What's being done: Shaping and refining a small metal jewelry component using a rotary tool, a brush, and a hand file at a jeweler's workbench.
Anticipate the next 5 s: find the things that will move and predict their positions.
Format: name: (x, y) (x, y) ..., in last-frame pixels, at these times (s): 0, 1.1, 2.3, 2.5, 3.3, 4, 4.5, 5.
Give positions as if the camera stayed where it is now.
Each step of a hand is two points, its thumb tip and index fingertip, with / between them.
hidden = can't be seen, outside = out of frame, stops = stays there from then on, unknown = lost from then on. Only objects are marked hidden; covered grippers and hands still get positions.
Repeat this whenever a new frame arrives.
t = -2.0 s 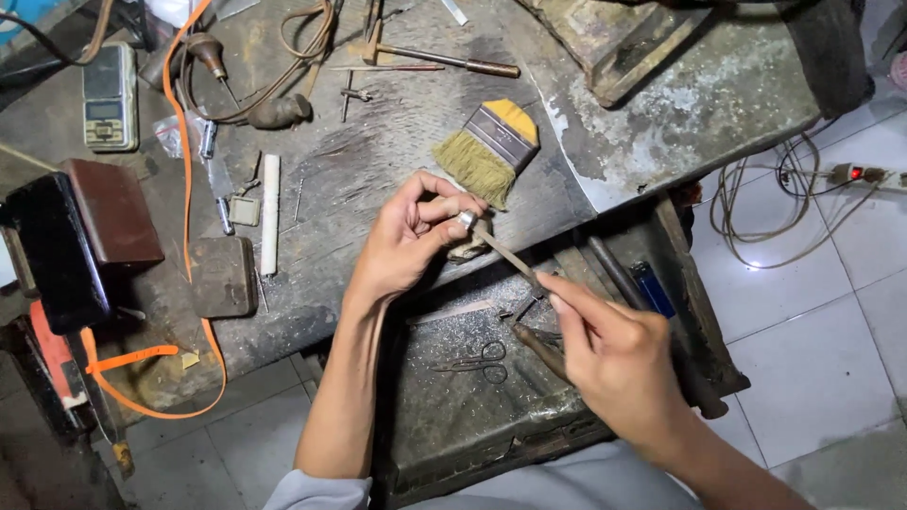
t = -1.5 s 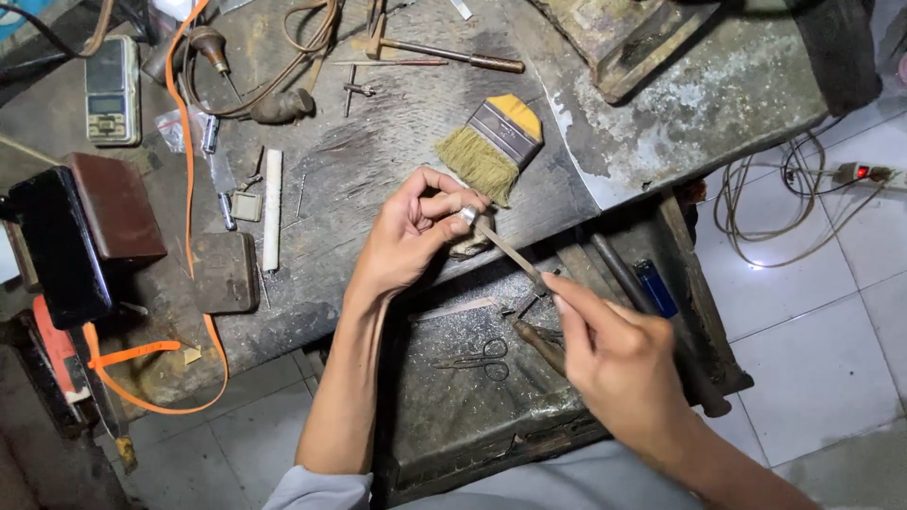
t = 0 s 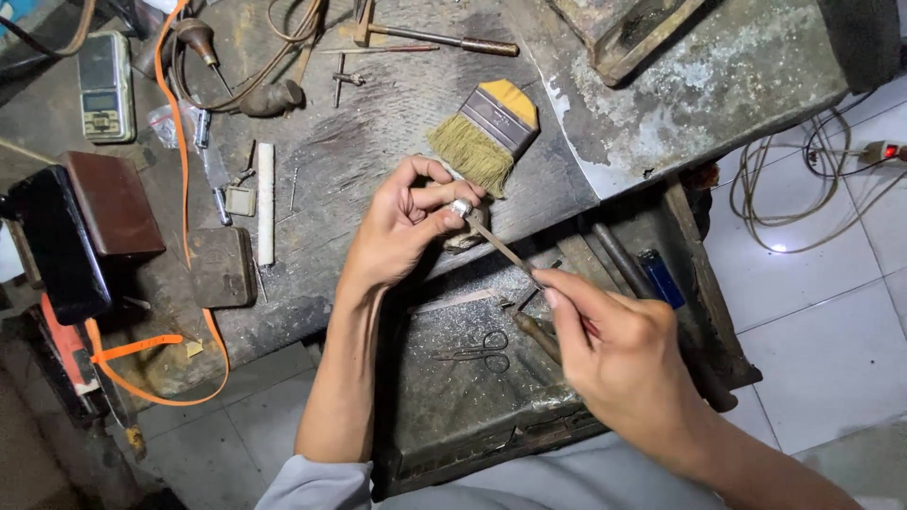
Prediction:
red-handled hand file: (526, 268) (476, 218) (533, 273) (483, 222) (500, 236) (533, 264) (530, 269) (522, 280)
left hand: (464, 217)/(448, 178) (460, 219)/(448, 183) (464, 220)/(450, 180) (466, 220)/(451, 181) (459, 219)/(445, 190) (463, 221)/(471, 192) (460, 218)/(453, 165) (461, 220)/(443, 176)
right hand: (557, 301)/(532, 286) (504, 240)/(486, 218) (568, 305)/(545, 288) (519, 251)/(494, 243) (537, 269)/(513, 243) (567, 299)/(547, 268) (560, 302)/(542, 274) (555, 319)/(529, 292)

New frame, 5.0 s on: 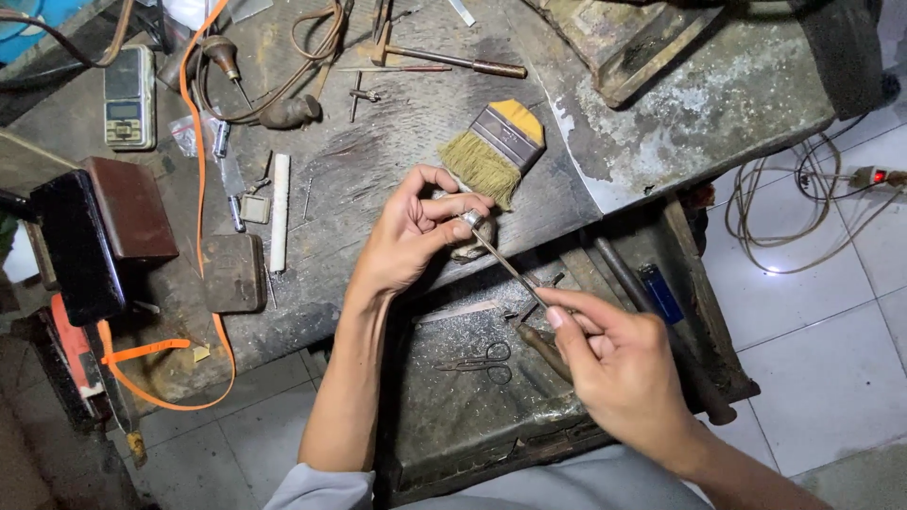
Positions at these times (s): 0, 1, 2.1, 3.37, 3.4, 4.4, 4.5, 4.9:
red-handled hand file: (529, 286) (517, 274) (479, 221) (496, 237) (488, 228) (487, 232) (519, 275) (503, 254)
left hand: (470, 228)/(454, 186) (464, 226)/(448, 200) (472, 228)/(452, 199) (468, 221)/(456, 177) (467, 222)/(452, 174) (467, 226)/(444, 197) (462, 224)/(440, 203) (461, 223)/(437, 201)
right hand: (560, 325)/(535, 298) (541, 309)/(531, 281) (520, 257)/(488, 232) (532, 267)/(504, 244) (526, 258)/(496, 240) (513, 268)/(484, 237) (545, 318)/(528, 279) (534, 292)/(514, 257)

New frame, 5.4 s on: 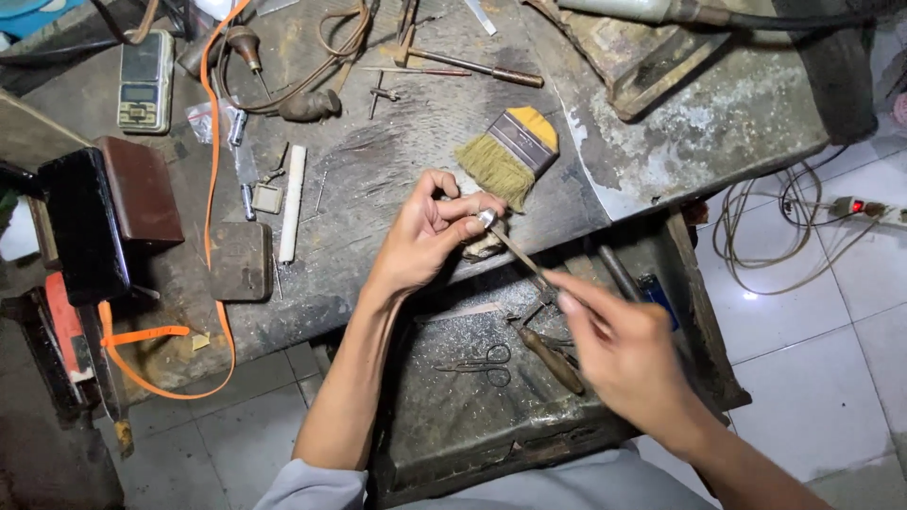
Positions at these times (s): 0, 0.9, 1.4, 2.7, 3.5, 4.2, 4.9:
silver ring: (486, 218) (486, 217) (486, 218) (487, 217) (412, 239) (431, 226) (432, 240)
red-handled hand file: (539, 272) (518, 249) (542, 274) (527, 253) (455, 110) stops
yellow flat brush: (510, 154) (510, 154) (510, 154) (510, 154) (503, 150) (524, 161) (474, 224)
left hand: (483, 223)/(457, 197) (483, 221)/(457, 194) (482, 223)/(456, 194) (482, 221)/(452, 188) (425, 255)/(421, 234) (434, 240)/(400, 232) (427, 244)/(411, 203)
right hand: (556, 287)/(533, 270) (550, 282)/(524, 260) (572, 302)/(541, 278) (554, 259)/(527, 230) (507, 151)/(534, 117) (519, 200)/(583, 138) (544, 246)/(509, 194)

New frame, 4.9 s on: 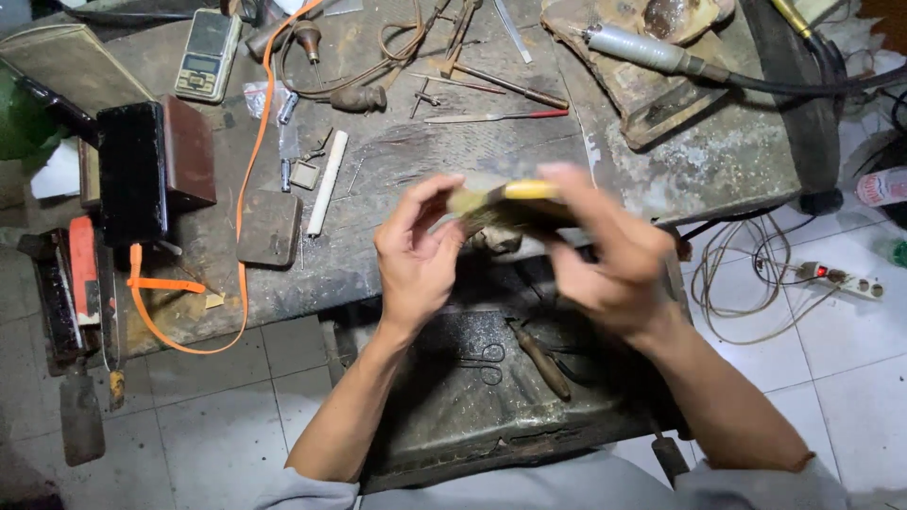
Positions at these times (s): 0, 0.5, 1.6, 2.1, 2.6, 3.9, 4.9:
silver ring: (470, 219) (469, 227) hidden (462, 233) (452, 231) (437, 209) (437, 209)
yellow flat brush: (513, 205) (550, 212) (518, 231) (561, 189) (548, 178) (540, 170) (540, 170)
rotary tool handpiece with flexible shaft: (642, 50) (642, 50) (642, 50) (642, 50) (642, 50) (646, 36) (522, 240)
left hand: (461, 225)/(457, 184) (475, 224)/(454, 190) (470, 238)/(454, 204) (456, 236)/(451, 218) (459, 239)/(442, 229) (460, 311)/(452, 283) (494, 254)/(484, 254)
right hand: (568, 235)/(552, 179) (575, 237)/(605, 199) (569, 257)/(552, 204) (583, 201)/(621, 151) (570, 197)/(589, 162) (646, 50)/(672, 31) (446, 108)/(426, 90)

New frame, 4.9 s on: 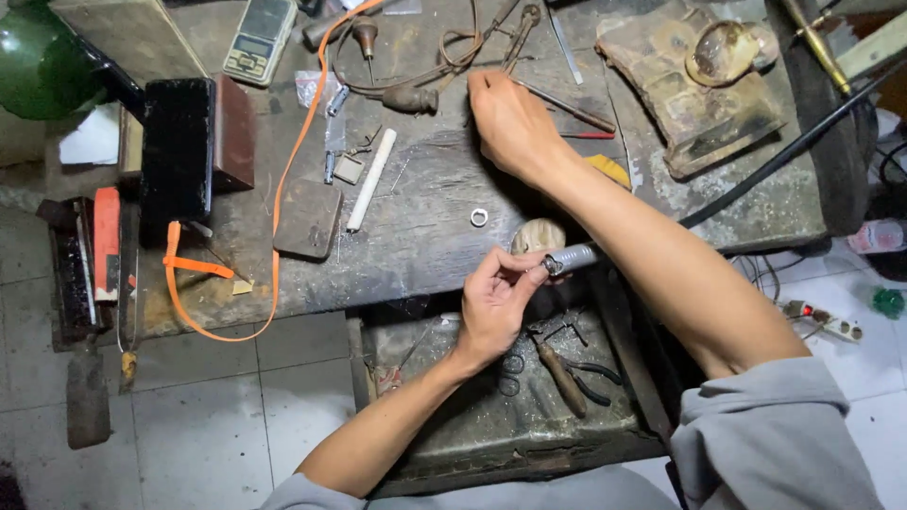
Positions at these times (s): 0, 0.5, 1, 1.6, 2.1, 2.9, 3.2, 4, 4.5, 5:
rotary tool handpiece with flexible shaft: (574, 258) (560, 248) (554, 256) (583, 243) (591, 253) (585, 248) (570, 248) (562, 236) (596, 227) (598, 230)
small T-shaped chuck key: hidden hidden (589, 263) (602, 261) (581, 271) (554, 267) (540, 261) hidden hidden hidden
left hand: (546, 269)/(534, 268) (518, 259)/(513, 258) (494, 262)/(495, 268) (551, 290)/(531, 291) (544, 280)/(536, 258) (538, 272)/(538, 258) (524, 263)/(521, 259) (503, 252)/(502, 249) (451, 206)/(447, 208) (346, 251)/(336, 247)
right hand: (498, 119)/(482, 100) (583, 217)/(578, 191) (581, 258)/(584, 247) (603, 265)/(610, 246) (583, 273)/(588, 268) (556, 272)/(559, 267) (541, 257)/(533, 255) (543, 268)/(514, 259) (575, 236)/(545, 220) (594, 240)/(568, 221)

